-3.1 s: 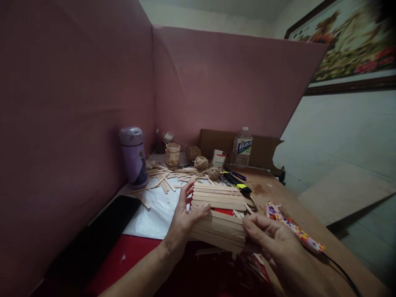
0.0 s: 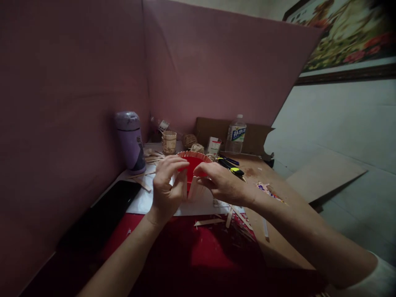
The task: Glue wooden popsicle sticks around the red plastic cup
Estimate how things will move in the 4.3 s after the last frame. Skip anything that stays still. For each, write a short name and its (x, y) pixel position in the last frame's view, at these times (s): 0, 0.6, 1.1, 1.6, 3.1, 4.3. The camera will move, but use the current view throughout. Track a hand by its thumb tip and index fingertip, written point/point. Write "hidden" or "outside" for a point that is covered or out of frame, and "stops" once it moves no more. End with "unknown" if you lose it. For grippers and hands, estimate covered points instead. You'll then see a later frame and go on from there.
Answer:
left hand: (186, 170)/(191, 166) (198, 174)/(197, 180) (196, 175)/(195, 179) (196, 174)/(196, 178) (169, 167)/(163, 165) unknown
right hand: (198, 181)/(195, 180) (199, 181)/(204, 187) (199, 181)/(204, 187) (198, 180)/(206, 186) (201, 181)/(200, 184) (194, 182)/(193, 175)

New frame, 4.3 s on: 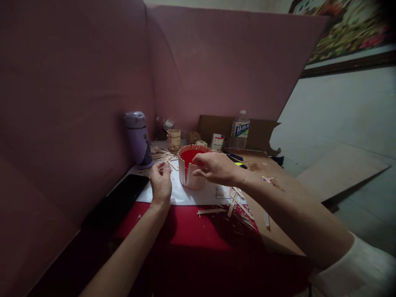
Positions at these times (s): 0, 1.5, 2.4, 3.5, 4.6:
right hand: (196, 174)/(195, 168) (197, 176)/(196, 177) (191, 136)/(189, 140) (193, 138)/(191, 134) (195, 132)/(185, 116)

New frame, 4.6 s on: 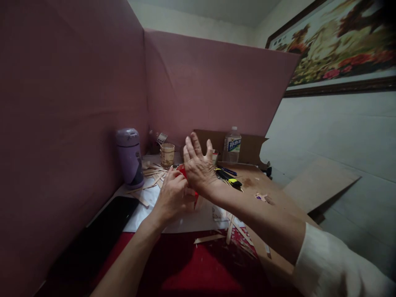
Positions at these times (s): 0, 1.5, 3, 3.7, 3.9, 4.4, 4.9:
red plastic cup covered with popsicle sticks: (189, 186) (195, 184) (196, 175) (193, 181) (194, 182) (201, 180) (201, 180)
left hand: (194, 197)/(193, 191) (182, 178)/(180, 172) (173, 170)/(174, 175) (159, 177)/(158, 174) (163, 177)/(164, 175) (169, 169)/(171, 176) (198, 188)/(198, 174)
right hand: (192, 151)/(182, 136) (203, 191)/(202, 195) (204, 181)/(207, 181) (202, 190)/(200, 195) (201, 192)/(199, 191) (228, 207)/(226, 211) (217, 245)/(213, 247)

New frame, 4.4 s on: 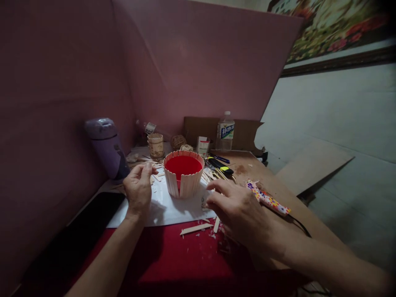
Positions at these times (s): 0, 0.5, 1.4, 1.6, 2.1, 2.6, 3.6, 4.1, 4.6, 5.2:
red plastic cup covered with popsicle sticks: (184, 173) (184, 173) (184, 173) (184, 173) (184, 173) (184, 172) (165, 173) (160, 175) (173, 175) (173, 176)
wooden popsicle stick with a cut end: (196, 229) (192, 229) (201, 211) (200, 209) (199, 209) (198, 222) stops
left hand: (150, 163)/(154, 170) (182, 180)/(181, 166) (186, 191)/(189, 189) (201, 200)/(200, 206) (199, 196)/(195, 207) (188, 179)/(190, 177) (163, 184)/(162, 187) (158, 186)/(157, 191) (172, 184)/(170, 191) (154, 172)/(149, 161)
right hand: (212, 199)/(211, 203) (204, 235)/(200, 237) (204, 217)/(203, 221) (203, 215)/(199, 217) (211, 215)/(203, 218) (213, 223)/(208, 220) (215, 176)/(215, 179) (192, 172)/(194, 169) (206, 171)/(202, 171) (194, 175)/(191, 179)

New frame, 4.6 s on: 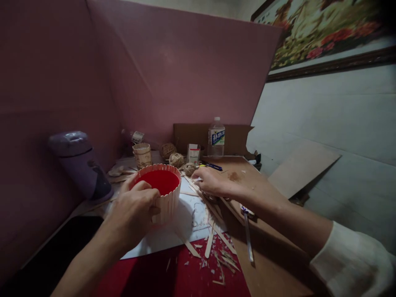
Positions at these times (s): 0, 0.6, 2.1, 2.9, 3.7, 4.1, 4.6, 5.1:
red plastic cup covered with popsicle sticks: (157, 192) (158, 194) (110, 166) (109, 173) (115, 171) (114, 171) (115, 171) (120, 171)
left hand: (156, 204)/(154, 212) (129, 196)/(123, 182) (66, 172)/(100, 153) (68, 177)/(92, 163) (75, 172)/(101, 156) (75, 172)/(104, 156) (78, 170)/(105, 156) (84, 169)/(110, 156)
right hand: (197, 183)/(192, 183) (181, 191)/(177, 196) (183, 172)/(186, 166) (158, 141)/(160, 133) (176, 180)/(176, 175) (174, 174)/(175, 171) (184, 160)/(186, 158) (198, 181)/(201, 184)

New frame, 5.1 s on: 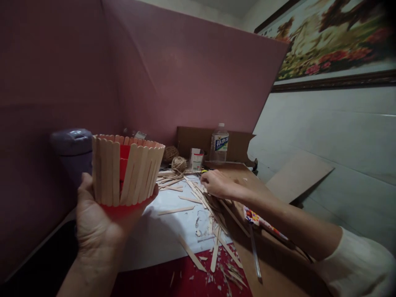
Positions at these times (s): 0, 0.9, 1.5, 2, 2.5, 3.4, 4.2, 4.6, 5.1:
red plastic cup covered with popsicle sticks: (127, 174) (134, 175) stops
scissors: (216, 194) (210, 190) (211, 188) (209, 181) (204, 177) (210, 177) hidden hidden hidden
black and yellow utility knife: (213, 181) (213, 181) (213, 181) (209, 172) (206, 169) (218, 172) stops
left hand: (91, 170)/(118, 157) (102, 169)/(125, 158) (105, 169)/(127, 159) (106, 170)/(123, 159) (107, 169)/(124, 160) (108, 169)/(125, 160) (104, 171)/(121, 161) (105, 170)/(119, 161) (107, 170)/(122, 163)
right hand: (202, 187)/(205, 191) (220, 200)/(217, 196) (214, 190)/(217, 191) (209, 183)/(211, 182) (207, 179)/(208, 174) (187, 191)/(187, 185) (181, 179)/(180, 174) (176, 175)/(176, 171) (179, 184)/(178, 179)

